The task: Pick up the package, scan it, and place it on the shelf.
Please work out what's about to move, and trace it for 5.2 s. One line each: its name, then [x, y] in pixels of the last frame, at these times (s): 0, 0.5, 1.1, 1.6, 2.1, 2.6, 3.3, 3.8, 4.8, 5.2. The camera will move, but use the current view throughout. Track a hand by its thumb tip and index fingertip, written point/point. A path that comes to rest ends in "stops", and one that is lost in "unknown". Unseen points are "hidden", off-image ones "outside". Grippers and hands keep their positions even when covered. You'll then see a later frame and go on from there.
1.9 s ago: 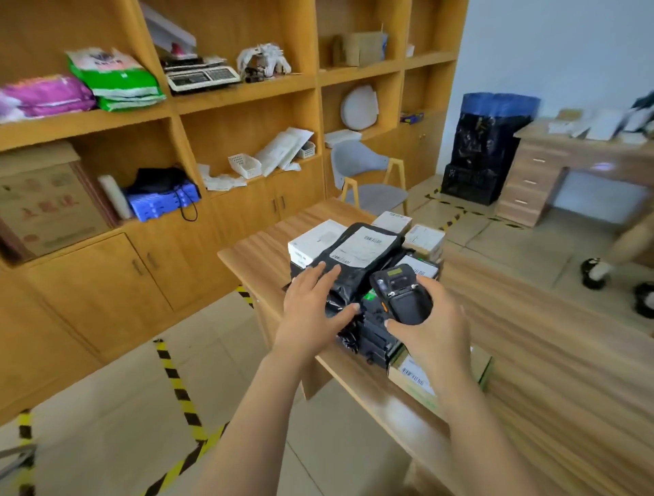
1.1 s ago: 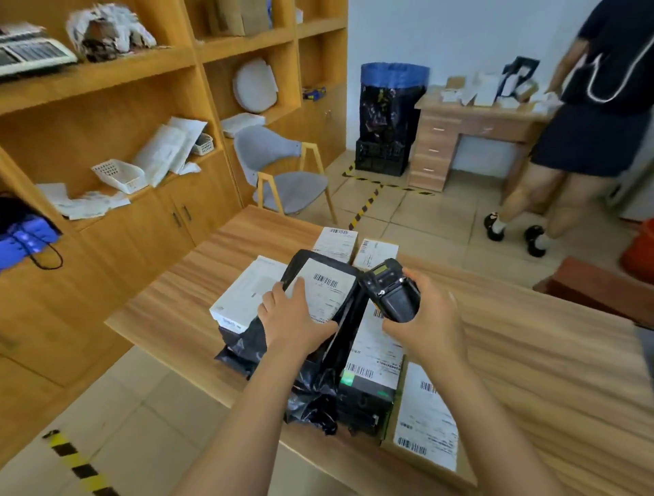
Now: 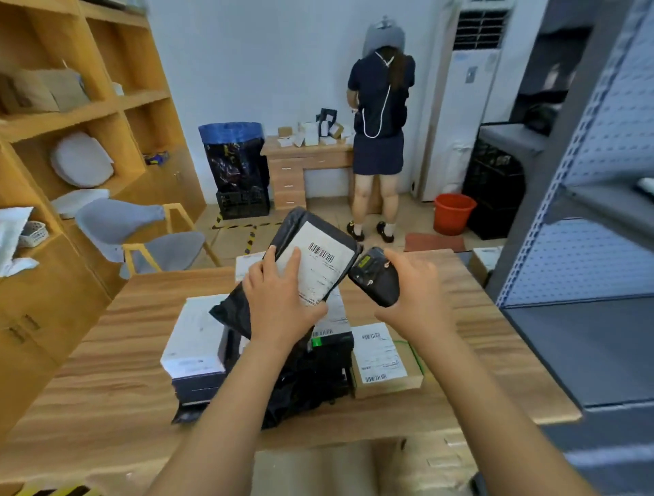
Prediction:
black handheld barcode scanner: [375, 276] outside outside outside outside outside outside outside outside outside
black plastic mailer bag with white label: [296, 274] [611, 390] outside outside outside outside outside outside outside hidden
left hand: [326, 301]/[296, 248] outside/[599, 339] outside outside outside outside outside outside outside outside
right hand: [377, 308]/[383, 252] outside outside outside outside outside outside outside outside outside

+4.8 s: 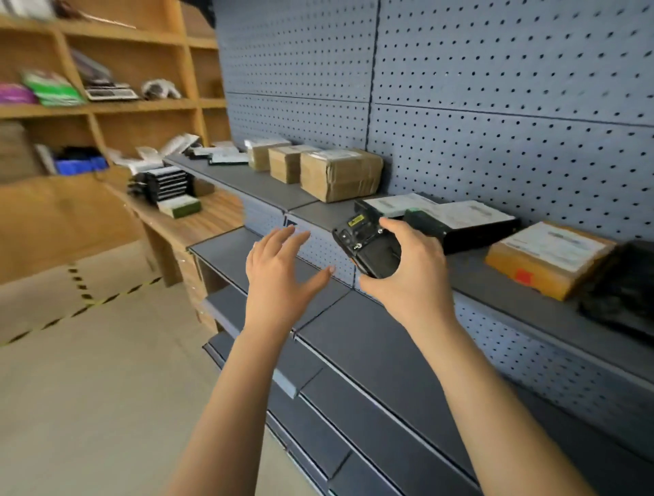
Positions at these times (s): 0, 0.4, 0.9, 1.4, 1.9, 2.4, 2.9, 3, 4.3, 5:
black handheld barcode scanner: [368, 244] [186, 250] [110, 245] [93, 225] [87, 190] [129, 169] [165, 168] [168, 168] [159, 162] [133, 206]
slim black box with white label and green sticker: hidden [161, 168] [161, 168] [161, 168] [161, 168] [161, 168] [161, 168] [161, 168] [166, 164] [146, 194]
left hand: [331, 267]/[307, 234] [153, 280]/[126, 254] [84, 263]/[54, 248] [72, 237]/[51, 226] [65, 191]/[56, 181] [116, 175]/[112, 166] [153, 168]/[152, 161] [159, 168]/[157, 161] [160, 169]/[169, 159] [134, 204]/[154, 192]
right hand: [363, 276]/[381, 218] [177, 274]/[193, 233] [103, 263]/[116, 233] [90, 238]/[99, 217] [78, 200]/[92, 184] [119, 174]/[135, 166] [159, 174]/[171, 164] [161, 174]/[174, 165] [158, 165]/[164, 156] [123, 212]/[138, 203]

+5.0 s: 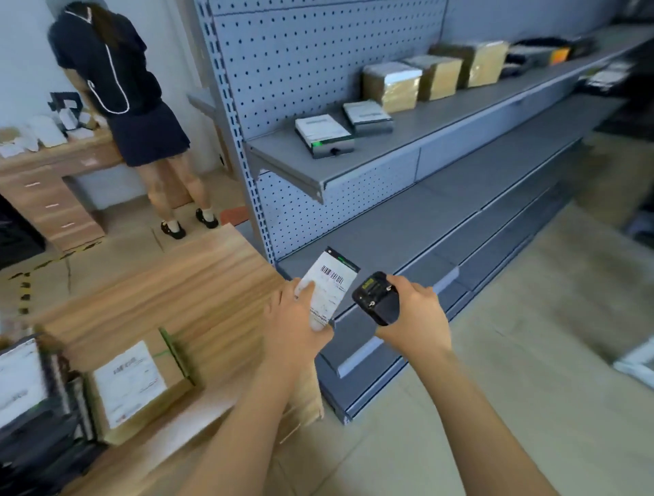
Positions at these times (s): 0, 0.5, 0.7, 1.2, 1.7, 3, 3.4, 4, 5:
black handheld barcode scanner: [377, 298] [566, 274] [598, 246] [636, 172] outside [627, 24] [592, 29] [605, 25] [636, 83]
slim black box with white label and green sticker: [326, 286] [516, 253] [550, 228] [595, 161] [641, 119] [608, 19] [574, 34] [600, 36] hidden
left hand: [336, 322]/[313, 280] [521, 286]/[508, 249] [553, 257]/[544, 225] [598, 179]/[591, 155] [645, 136]/[637, 116] [614, 34]/[603, 19] [582, 42]/[568, 37] [606, 36]/[595, 29] outside
right hand: [382, 326]/[389, 276] [565, 298]/[584, 259] [595, 270]/[616, 233] [631, 189]/[653, 164] outside [625, 37]/[633, 14] [594, 41]/[591, 22] [608, 36]/[602, 16] [642, 98]/[627, 73]

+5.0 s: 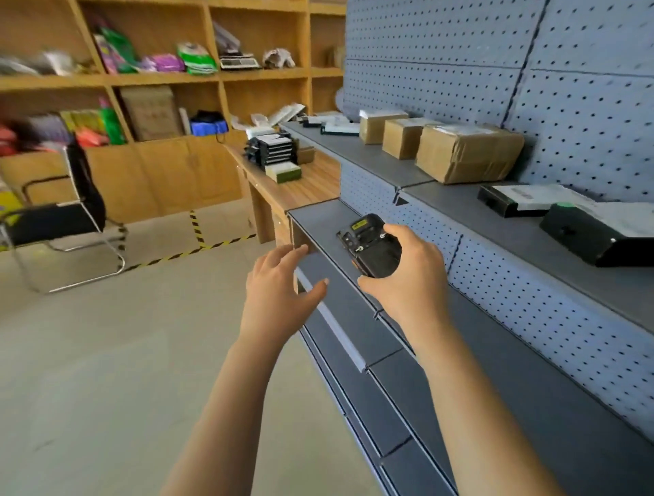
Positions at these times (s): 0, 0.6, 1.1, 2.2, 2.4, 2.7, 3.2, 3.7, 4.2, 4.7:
black handheld barcode scanner: [370, 245] [263, 201] [235, 186] [258, 138] [273, 142] [284, 155] [289, 165] [292, 168] [288, 162] [284, 153]
left hand: [326, 277]/[306, 242] [242, 217]/[224, 201] [218, 198]/[204, 188] [245, 145]/[244, 139] [260, 148]/[261, 142] [273, 162]/[277, 158] [279, 169]/[289, 166] [277, 175]/[292, 167] [272, 176]/[293, 159] [272, 167]/[295, 149]
right hand: [359, 279]/[382, 227] [258, 219]/[270, 190] [230, 198]/[240, 178] [251, 144]/[260, 138] [266, 148]/[277, 141] [276, 159]/[290, 153] [280, 167]/[294, 164] [284, 171]/[298, 166] [286, 166]/[295, 156] [284, 155]/[290, 148]

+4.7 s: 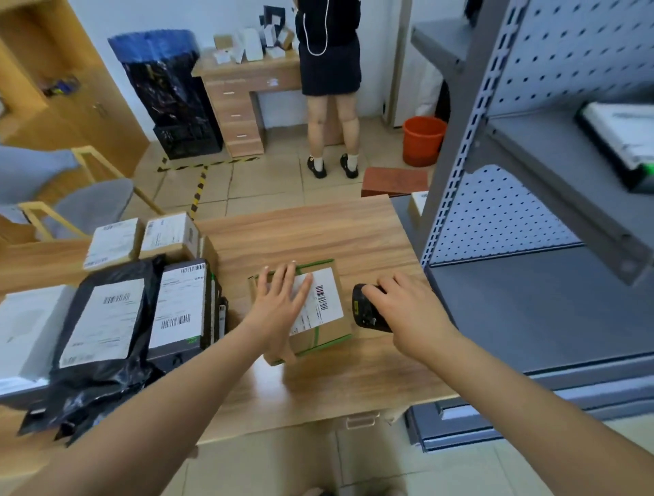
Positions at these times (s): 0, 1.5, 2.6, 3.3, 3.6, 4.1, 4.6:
black handheld barcode scanner: [374, 308] outside outside outside outside outside outside
flat cardboard box with green edges: [304, 309] outside outside outside outside outside outside
left hand: [300, 361]/[308, 269] outside outside outside outside outside outside
right hand: [392, 311]/[365, 281] outside outside outside outside outside outside

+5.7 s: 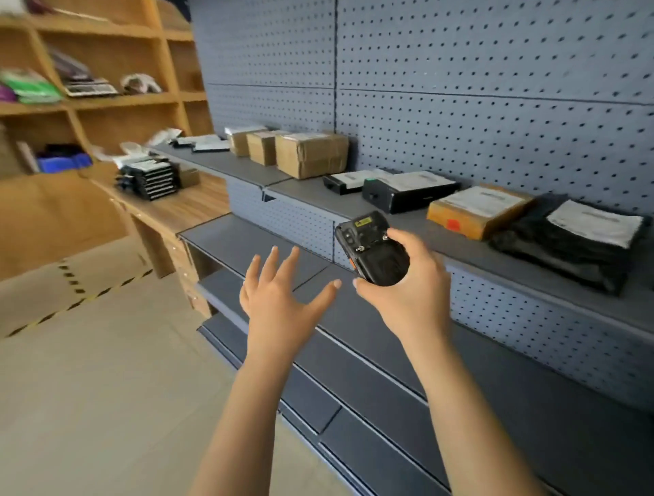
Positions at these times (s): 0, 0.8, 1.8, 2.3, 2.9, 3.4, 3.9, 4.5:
black handheld barcode scanner: [372, 248] [104, 225] [65, 175] [99, 148] [140, 141] [152, 146] [162, 154] [166, 156]
left hand: [339, 283]/[297, 246] [73, 244]/[38, 233] [47, 180]/[35, 172] [87, 152]/[80, 144] [131, 145]/[131, 139] [146, 151]/[150, 146] [151, 168]/[155, 159] [150, 167]/[158, 152]
right hand: [361, 281]/[387, 230] [95, 243]/[112, 214] [56, 187]/[72, 169] [89, 154]/[106, 145] [135, 148]/[145, 137] [145, 152]/[157, 143] [154, 160]/[167, 151] [167, 159]/[168, 150]

